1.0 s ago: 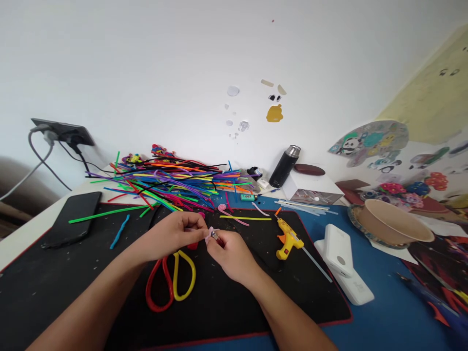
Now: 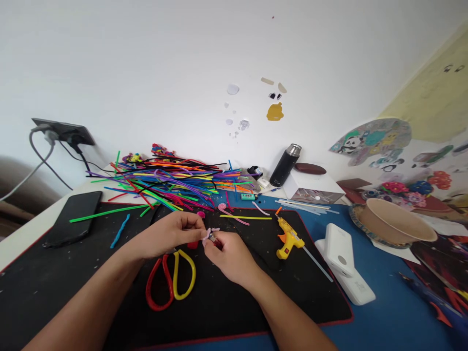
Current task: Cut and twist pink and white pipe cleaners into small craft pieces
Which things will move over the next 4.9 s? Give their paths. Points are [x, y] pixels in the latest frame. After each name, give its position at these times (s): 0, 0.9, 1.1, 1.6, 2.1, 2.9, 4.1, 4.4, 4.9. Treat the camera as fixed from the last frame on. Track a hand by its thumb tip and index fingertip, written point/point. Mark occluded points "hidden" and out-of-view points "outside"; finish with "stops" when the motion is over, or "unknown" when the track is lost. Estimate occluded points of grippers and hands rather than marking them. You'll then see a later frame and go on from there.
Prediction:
long pale pink pipe cleaner: [206, 236] [214, 222] [214, 223] [212, 219] [211, 217] [212, 217] [200, 214] [204, 215] [211, 214]
short pale pink pipe cleaner piece: [216, 229] hidden hidden [214, 229] [214, 229] [215, 228] [214, 219] [215, 221] [218, 220]
small pink metal clippers: [214, 238] [226, 220] [227, 220] [239, 212] [231, 219] [220, 228] [230, 221] [229, 220] [233, 218]
left hand: [212, 236]/[200, 241] [219, 223]/[210, 233] [219, 226]/[211, 233] [215, 221]/[209, 228] [213, 220]/[210, 225] [212, 219]/[209, 225] [217, 221]/[204, 227] [218, 224]/[202, 231] [213, 214]/[209, 225]
right hand: [203, 241]/[215, 253] [216, 221]/[218, 228] [216, 222]/[218, 228] [228, 213]/[227, 217] unknown

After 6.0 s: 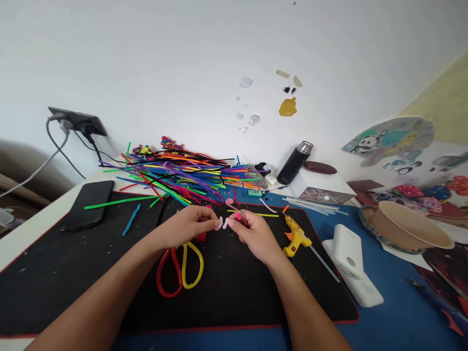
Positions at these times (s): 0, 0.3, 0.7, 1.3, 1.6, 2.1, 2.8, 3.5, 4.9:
small pink metal clippers: [239, 216] [239, 218] [236, 221] [233, 225] [236, 219] [229, 223] [224, 231] [225, 228] [226, 227]
right hand: [228, 220]/[228, 224] [227, 221]/[227, 225] [226, 225]/[230, 232] [229, 227]/[232, 232] [227, 218]/[236, 230] [219, 222]/[229, 238] [216, 230]/[226, 245] [217, 230]/[224, 244] [219, 229]/[227, 242]

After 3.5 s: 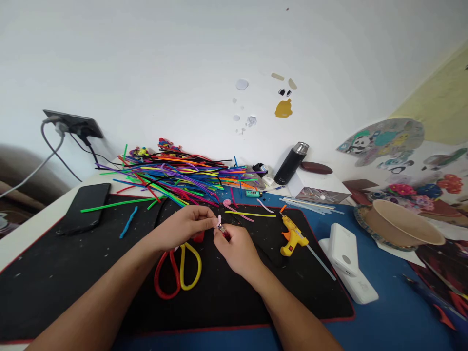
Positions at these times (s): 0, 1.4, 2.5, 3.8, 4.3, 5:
small pink metal clippers: [222, 229] [224, 228] [222, 231] [233, 217] stops
right hand: [215, 231]/[222, 245] [216, 230]/[225, 243] [213, 232]/[223, 245] [223, 217]/[223, 222] [220, 220]/[221, 225] [220, 222]/[221, 226]

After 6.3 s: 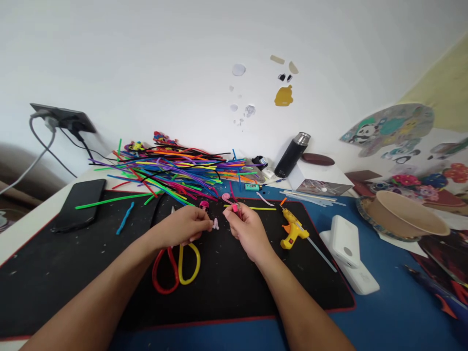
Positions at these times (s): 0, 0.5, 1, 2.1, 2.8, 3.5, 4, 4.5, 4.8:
long pale pink pipe cleaner: [214, 223] [215, 223] [218, 217] [198, 234] [203, 244] [212, 239] [212, 248] [206, 248] [196, 249]
small pink metal clippers: [235, 208] [235, 208] [233, 210] [236, 209] [234, 208] [228, 212] [227, 217] [225, 221] [224, 221]
left hand: [218, 226]/[206, 234] [219, 224]/[208, 231] [223, 221]/[211, 226] [221, 219]/[219, 229] [220, 206]/[212, 214] [222, 210]/[216, 210] [224, 216]/[216, 215] [222, 215]/[216, 216] [219, 219]/[212, 218]
right hand: [224, 210]/[227, 216] [224, 209]/[226, 215] [222, 210]/[223, 217] [222, 211]/[223, 217] [225, 208]/[223, 214] [222, 211]/[222, 227] [217, 214]/[228, 233] [214, 221]/[223, 235] [214, 222]/[224, 234]

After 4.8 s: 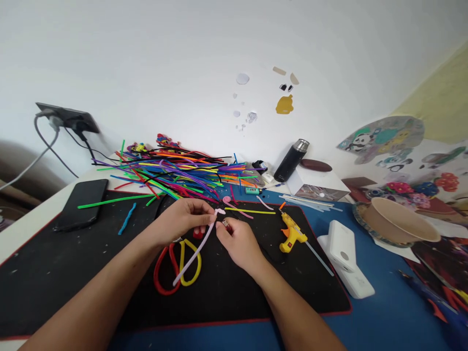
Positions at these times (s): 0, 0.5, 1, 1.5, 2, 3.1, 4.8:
long pale pink pipe cleaner: [199, 250] [195, 259] [194, 261] [193, 263] [194, 261] [193, 260] [185, 243]
small pink metal clippers: [225, 223] [223, 225] [222, 226] [221, 226] [222, 226] [223, 226] [237, 210]
left hand: [222, 221]/[215, 220] [221, 227]/[214, 228] [221, 229]/[213, 230] [221, 230]/[213, 232] [220, 227]/[212, 229] [220, 230]/[212, 230] [218, 216]/[211, 224]
right hand: [216, 224]/[225, 237] [214, 227]/[218, 238] [214, 228]/[216, 239] [214, 229]/[216, 239] [216, 229]/[218, 239] [216, 228]/[220, 238] [227, 210]/[226, 216]

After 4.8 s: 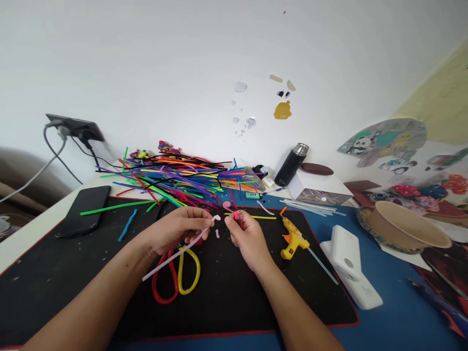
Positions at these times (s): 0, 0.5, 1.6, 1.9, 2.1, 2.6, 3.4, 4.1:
long pale pink pipe cleaner: [183, 250] [182, 248] [175, 255] [175, 255] [175, 256] [175, 257] [175, 256] [219, 224]

